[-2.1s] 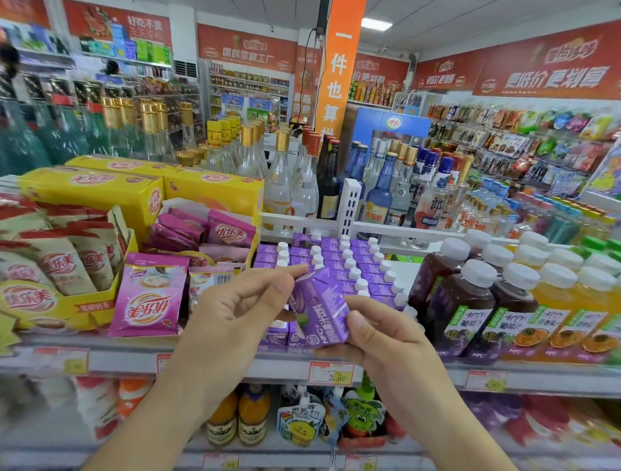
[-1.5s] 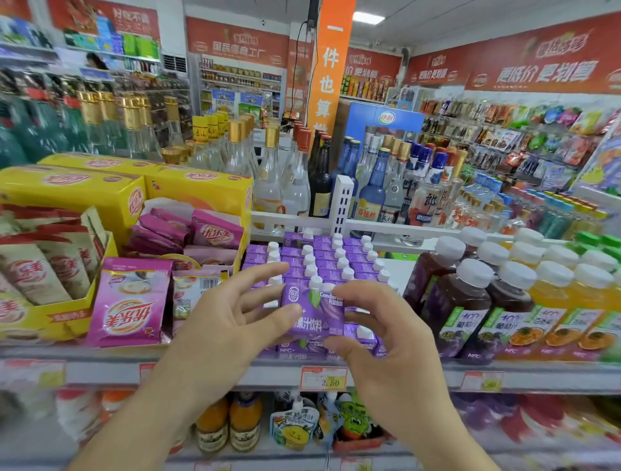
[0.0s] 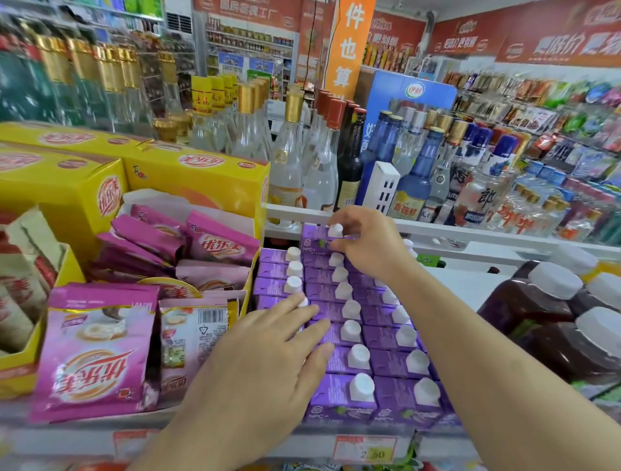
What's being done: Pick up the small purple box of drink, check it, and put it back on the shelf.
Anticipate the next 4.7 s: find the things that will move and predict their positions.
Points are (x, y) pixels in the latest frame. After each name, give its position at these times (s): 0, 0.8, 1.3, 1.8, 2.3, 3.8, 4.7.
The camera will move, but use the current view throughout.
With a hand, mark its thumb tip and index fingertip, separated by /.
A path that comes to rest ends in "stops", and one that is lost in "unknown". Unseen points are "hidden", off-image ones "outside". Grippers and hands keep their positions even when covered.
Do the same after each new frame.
small purple drink carton: (321, 238) (319, 239) (337, 225) (374, 367) (409, 431) outside outside
left hand: (321, 345)/(321, 327) (323, 345)/(322, 327) (324, 343)/(325, 326) (374, 431)/(369, 327) outside/(360, 374) outside outside
right hand: (334, 245)/(331, 230) (337, 229)/(332, 226) (361, 212)/(350, 207) (411, 322)/(400, 322) outside/(471, 362) outside outside

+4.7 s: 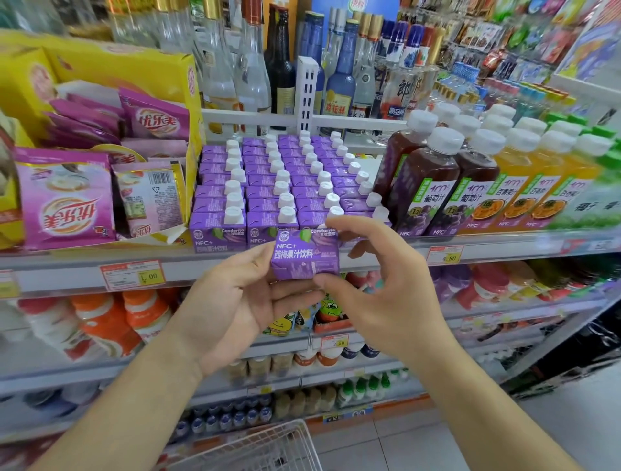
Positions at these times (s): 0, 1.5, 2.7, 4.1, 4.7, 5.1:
small purple drink carton: (305, 253) (318, 242) (231, 121) (218, 138) stops
small purple drink carton: (293, 140) (293, 140) (293, 140) (293, 140) (290, 140) (289, 127)
left hand: (275, 248)/(313, 242) (313, 256)/(311, 221) (241, 214)/(241, 192) (257, 189)/(263, 169) (264, 187)/(265, 181) (264, 186)/(264, 178)
right hand: (321, 275)/(335, 227) (330, 232)/(319, 227) (233, 114)/(230, 97) (316, 134)/(308, 130) (301, 132)/(298, 132) (306, 113)/(302, 110)

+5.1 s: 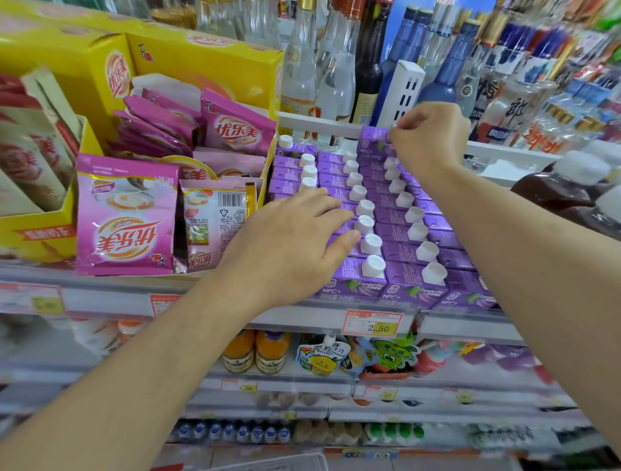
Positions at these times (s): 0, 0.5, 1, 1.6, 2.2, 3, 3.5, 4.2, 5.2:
small purple drink carton: (378, 145) (390, 171) (430, 272) (454, 336) (457, 336) (476, 338) (502, 344) (512, 348) (536, 354)
left hand: (355, 227)/(347, 210) (381, 215)/(352, 129) (383, 273)/(378, 217) (388, 295)/(415, 295) (388, 285)/(408, 280) (394, 295)/(446, 299) (416, 307)/(432, 292) (444, 327)/(448, 305) (460, 323)/(463, 315)
right hand: (402, 131)/(397, 126) (422, 132)/(426, 125) (437, 310)/(464, 208) (414, 365)/(467, 254) (433, 355)/(492, 261) (441, 359)/(481, 282) (475, 360)/(519, 297) (483, 370)/(513, 302) (482, 370)/(517, 278)

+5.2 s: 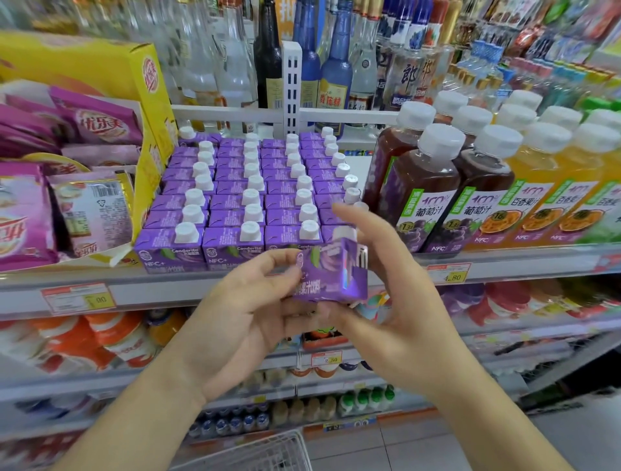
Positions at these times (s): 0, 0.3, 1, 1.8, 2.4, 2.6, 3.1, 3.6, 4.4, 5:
small purple drink carton: (330, 270) (312, 259) (262, 234) (200, 115) (193, 135) (193, 133) (177, 132) stops
small purple drink carton: (314, 137) (314, 137) (314, 137) (314, 137) (314, 137) (314, 137) (314, 137) (314, 137) (315, 116) (252, 167)
left hand: (298, 262)/(322, 259) (308, 267)/(296, 234) (239, 232)/(267, 217) (205, 203)/(213, 196) (206, 206)/(212, 197) (204, 204)/(214, 196) (241, 171)/(245, 152) (324, 130)/(335, 120) (316, 99)/(324, 90) (248, 127)/(259, 118)
right hand: (326, 301)/(337, 214) (318, 293)/(327, 229) (313, 253)/(306, 221) (230, 117)/(222, 100) (210, 129)/(208, 120) (220, 138)/(217, 122) (287, 176)/(295, 152) (299, 193)/(304, 197) (298, 188)/(302, 190) (278, 186)/(284, 158)

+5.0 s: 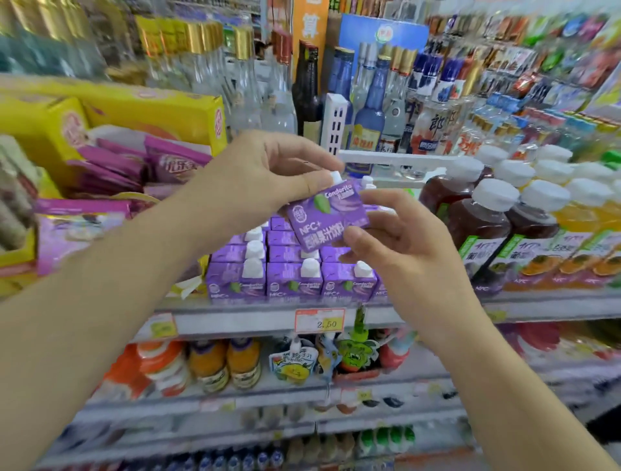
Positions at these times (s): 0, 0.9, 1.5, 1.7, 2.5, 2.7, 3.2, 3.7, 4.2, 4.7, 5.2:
small purple drink carton: (327, 214) (340, 279) (335, 267) (329, 259) (318, 270) (322, 265) (327, 271) (323, 266) (309, 194) (283, 154) (279, 170)
left hand: (331, 180)/(338, 172) (308, 274)/(316, 264) (326, 258)/(333, 262) (304, 245)/(332, 251) (291, 256)/(329, 263) (285, 252)/(330, 259) (298, 248)/(324, 258) (298, 280)/(305, 232) (270, 243)/(266, 221) (262, 238)/(269, 228) (262, 239)/(267, 231)
right hand: (351, 232)/(356, 206) (343, 303)/(365, 254) (324, 305)/(354, 225) (341, 295)/(357, 244) (328, 307)/(350, 222) (342, 295)/(351, 241) (357, 277)/(366, 245) (351, 281)/(356, 234) (324, 201)/(328, 184) (299, 157)/(295, 145) (292, 165)/(288, 163)

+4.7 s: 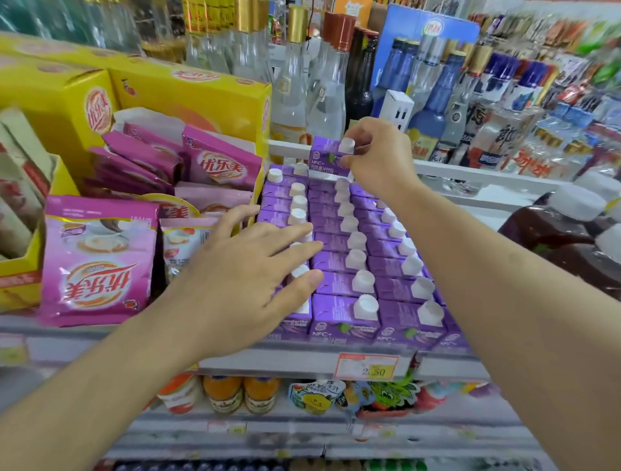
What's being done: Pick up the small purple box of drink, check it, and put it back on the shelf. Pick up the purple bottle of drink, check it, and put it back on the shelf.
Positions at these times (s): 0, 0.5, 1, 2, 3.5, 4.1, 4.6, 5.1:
small purple drink carton: (283, 182) (283, 182) (283, 182) (322, 190) (282, 179) stops
small purple drink carton: (331, 156) (323, 174) stops
dark purple juice bottle with white cap: (582, 272) (582, 272) (582, 272) (582, 272) (582, 272) (573, 291) (566, 307) outside
left hand: (313, 266)/(314, 247) (313, 267)/(312, 250) (312, 267)/(311, 250) (312, 267)/(312, 253) (310, 266)/(311, 251) (399, 296)/(393, 257) (566, 353)/(545, 294) outside
right hand: (349, 162)/(347, 147) (338, 169)/(334, 166) (298, 160)/(295, 153) (342, 166)/(326, 168) (299, 175)/(287, 171) (467, 210)/(452, 186) outside outside

